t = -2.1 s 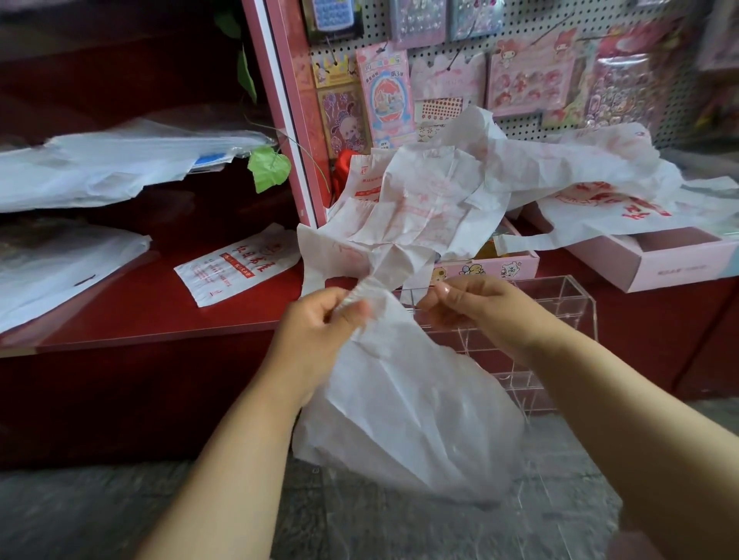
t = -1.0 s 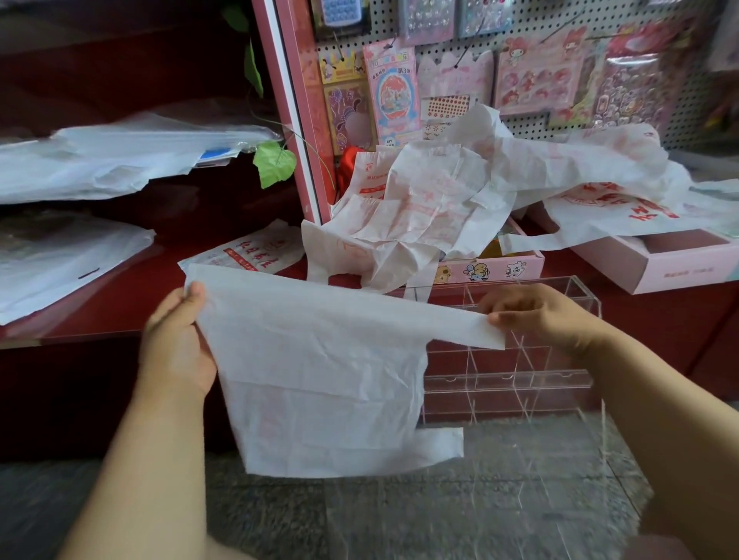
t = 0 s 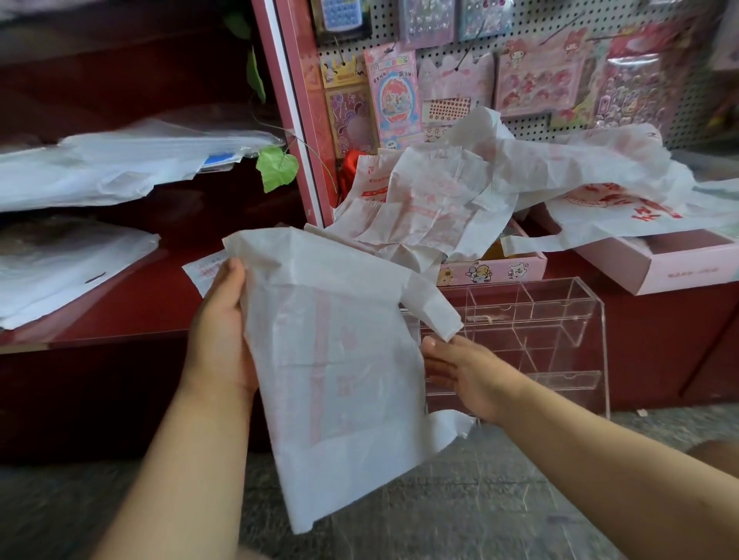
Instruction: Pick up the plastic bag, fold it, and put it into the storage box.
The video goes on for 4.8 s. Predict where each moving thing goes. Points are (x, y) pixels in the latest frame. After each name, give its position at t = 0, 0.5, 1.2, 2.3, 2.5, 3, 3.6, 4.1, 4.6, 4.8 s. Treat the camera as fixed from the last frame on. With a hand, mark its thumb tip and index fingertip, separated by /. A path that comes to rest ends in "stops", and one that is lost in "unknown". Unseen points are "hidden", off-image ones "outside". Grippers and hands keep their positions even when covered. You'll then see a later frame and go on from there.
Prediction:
white plastic bag with faint red print: (341, 369) (338, 368) (379, 340) (387, 324) (389, 323) (374, 316) (381, 314) (376, 314) (373, 330) (370, 325)
left hand: (244, 258)/(277, 248) (212, 267)/(256, 257) (280, 309)/(290, 302) (272, 299)/(270, 282) (280, 306)/(279, 283) (279, 308)/(280, 283) (289, 332)/(289, 302) (278, 324)/(282, 301) (265, 309)/(273, 310) (263, 264)/(268, 270)
right hand: (420, 343)/(413, 339) (422, 344)/(389, 332) (486, 264)/(469, 278) (481, 276)/(477, 280) (487, 269)/(484, 277) (469, 299)/(475, 258) (472, 296)/(460, 277) (466, 303)/(458, 278) (458, 316)/(458, 313) (456, 330)/(461, 339)

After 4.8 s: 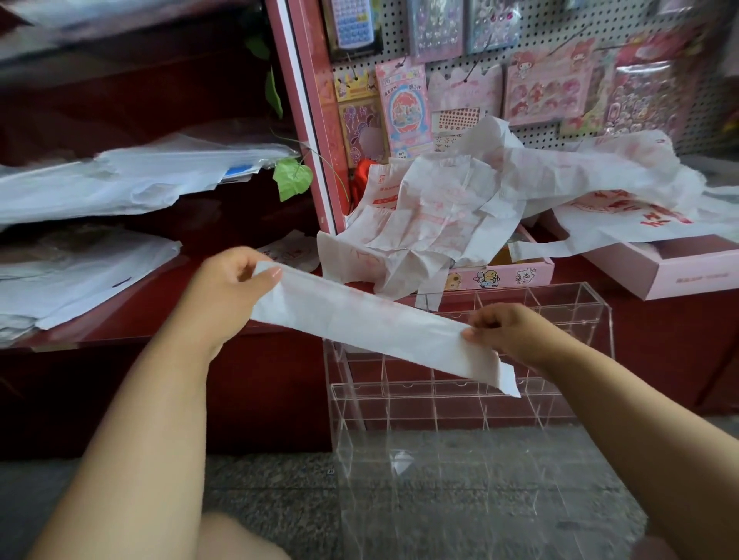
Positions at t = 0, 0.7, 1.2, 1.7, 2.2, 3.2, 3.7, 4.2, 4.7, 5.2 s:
white plastic bag with faint red print: (379, 326) (441, 339) (428, 328) (417, 330) (416, 372) (428, 360) (430, 369) (426, 371) (416, 359) (395, 330)
left hand: (278, 268)/(283, 273) (427, 220)/(401, 206) (414, 243)/(393, 289) (412, 321)/(418, 313) (403, 317)/(410, 307) (392, 304)/(394, 335) (384, 295)/(406, 292) (397, 323)/(407, 298) (385, 323)/(384, 304) (385, 330)/(388, 328)
right hand: (462, 332)/(466, 341) (432, 330)/(428, 334) (426, 341)/(428, 341) (423, 335)/(421, 334) (417, 315)/(414, 326) (432, 292)/(415, 304) (423, 304)/(433, 323) (418, 310)/(426, 323) (407, 335)/(402, 339) (416, 336)/(414, 338)

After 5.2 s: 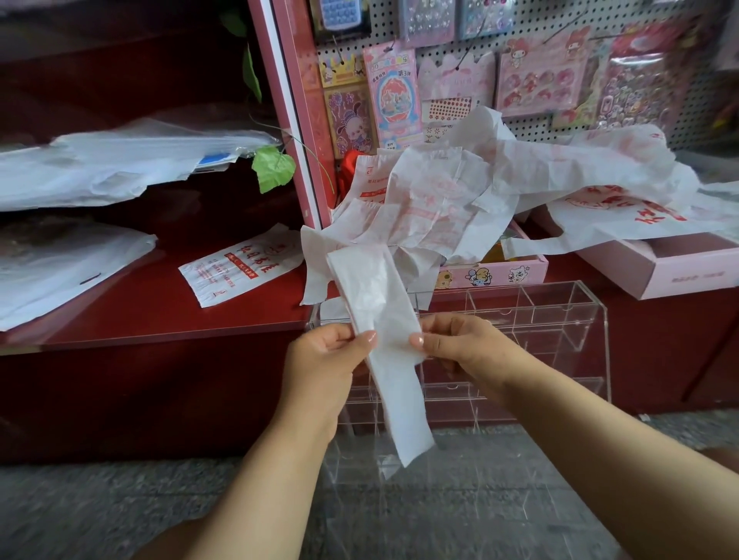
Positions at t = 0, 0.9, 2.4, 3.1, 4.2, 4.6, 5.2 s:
white plastic bag with faint red print: (383, 335) (378, 314) (404, 342) (402, 329) (412, 345) (411, 368) (446, 311)
left hand: (373, 335)/(376, 332) (370, 334)/(373, 328) (394, 349)/(376, 323) (388, 344)/(397, 330) (409, 357)/(385, 393) (407, 350)/(402, 336) (429, 290)/(430, 293)
right hand: (406, 342)/(404, 343) (421, 321)/(379, 369) (408, 345)/(403, 347) (411, 344)/(404, 343) (417, 319)/(433, 313) (416, 352)/(419, 339) (457, 286)/(456, 293)

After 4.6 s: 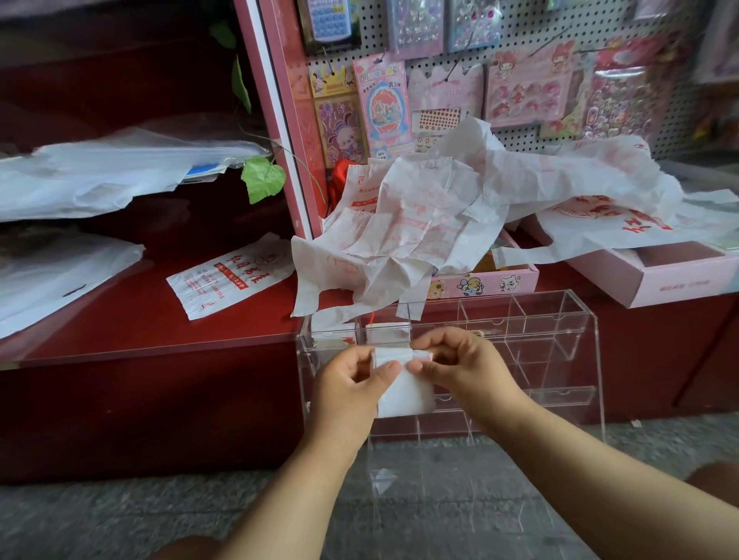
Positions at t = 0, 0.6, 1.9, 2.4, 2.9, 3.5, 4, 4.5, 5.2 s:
white plastic bag with faint red print: (403, 382) (437, 325) (438, 341) stops
white plastic bag with bold red print: (231, 277) (231, 277) (231, 277) (231, 277) (231, 277) (224, 282) (209, 301) (208, 323) (154, 298)
left hand: (398, 364)/(393, 349) (421, 302)/(421, 304) (421, 304)/(410, 332) (363, 287)/(366, 298) (249, 301)/(250, 307) (217, 308)/(209, 325) (192, 322)/(204, 338) (173, 346)/(173, 330) (47, 231)/(89, 237)
right hand: (408, 365)/(411, 353) (448, 298)/(447, 305) (448, 308)/(470, 328) (400, 287)/(414, 309) (317, 301)/(334, 322) (299, 308)/(313, 325) (222, 352)/(211, 330) (224, 370)/(213, 358) (251, 295)/(254, 311)

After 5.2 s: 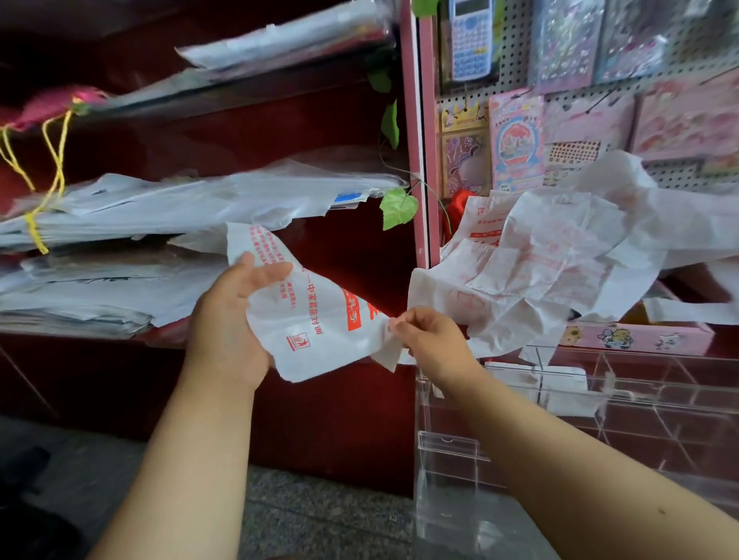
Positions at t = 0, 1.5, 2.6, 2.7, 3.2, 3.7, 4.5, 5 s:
white plastic bag with bold red print: (318, 312) (496, 385) (531, 384) (530, 385) (526, 381) (527, 399) (513, 390) (520, 396)
left hand: (276, 252)/(292, 257) (394, 315)/(420, 341) (422, 356)/(413, 321) (422, 355)/(418, 325) (409, 345)/(421, 346) (412, 334)/(416, 339) (392, 351)/(387, 354) (418, 380)/(428, 369)
right hand: (392, 318)/(394, 334) (559, 420)/(525, 423) (643, 353)/(645, 315) (644, 352)/(644, 318) (646, 343)/(657, 348) (654, 333)/(655, 336) (618, 378)/(633, 377) (622, 400)/(601, 373)

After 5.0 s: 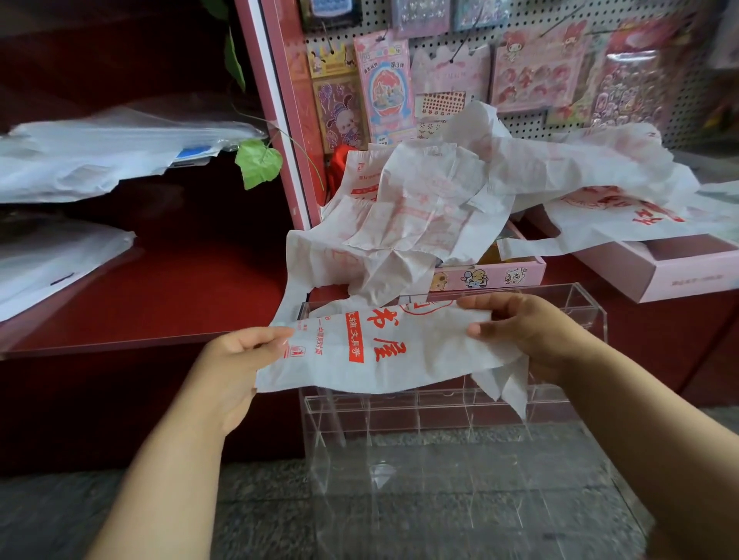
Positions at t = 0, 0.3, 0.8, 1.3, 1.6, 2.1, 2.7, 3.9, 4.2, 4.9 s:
white plastic bag with bold red print: (387, 346) (383, 335) (381, 334) (381, 344) (388, 354) (423, 365) (425, 324) (424, 386) (437, 372) (416, 373)
left hand: (285, 347)/(294, 335) (283, 351)/(287, 328) (276, 347)/(279, 320) (276, 338)/(271, 335) (290, 295)/(284, 294) (417, 268)/(423, 242) (405, 243)/(424, 250) (414, 326)/(420, 320) (415, 313)/(421, 325) (393, 325)/(401, 306)
right hand: (467, 334)/(455, 312) (471, 332)/(460, 308) (471, 327)/(463, 298) (471, 327)/(463, 324) (469, 373)/(473, 381) (417, 360)/(412, 362) (424, 356)/(417, 349) (435, 312)/(435, 331) (440, 300)/(438, 321) (421, 327)/(430, 339)

